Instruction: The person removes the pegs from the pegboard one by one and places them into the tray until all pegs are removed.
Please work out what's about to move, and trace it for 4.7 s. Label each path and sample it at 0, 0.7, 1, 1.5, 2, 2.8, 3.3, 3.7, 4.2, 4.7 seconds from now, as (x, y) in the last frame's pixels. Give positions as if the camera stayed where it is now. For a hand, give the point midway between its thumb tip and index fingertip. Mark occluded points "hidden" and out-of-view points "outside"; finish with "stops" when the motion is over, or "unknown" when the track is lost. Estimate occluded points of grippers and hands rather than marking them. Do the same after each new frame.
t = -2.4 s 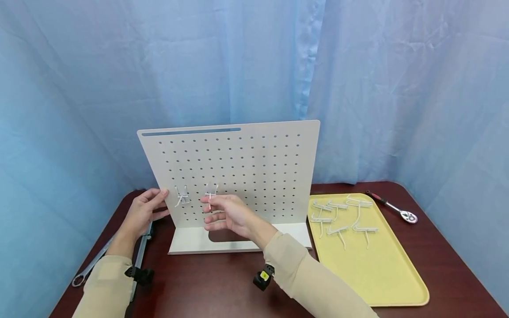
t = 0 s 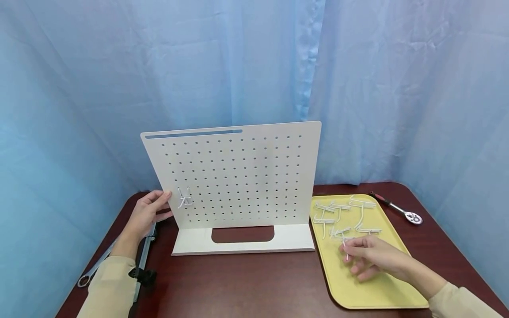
white pegboard hook: (344, 240) (337, 244) stops
right hand: (345, 248) (339, 252) (340, 253) (344, 249) (331, 220) (261, 194) (222, 198) (198, 202) (186, 201) (184, 204)

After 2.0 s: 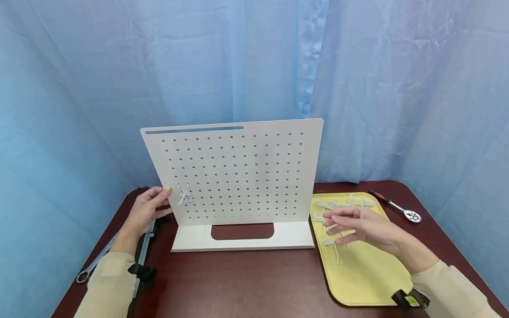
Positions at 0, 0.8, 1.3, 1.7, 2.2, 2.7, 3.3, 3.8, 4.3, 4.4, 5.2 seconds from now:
white pegboard hook: (184, 194) (184, 194) (184, 194) (184, 194) (184, 194) (184, 195) (185, 195) (185, 193) (182, 194) (182, 193) (238, 192)
right hand: (331, 218) (261, 192) (222, 195) (198, 199) (186, 198) (184, 201) (183, 199) (184, 201) (180, 202) (181, 203) (240, 205)

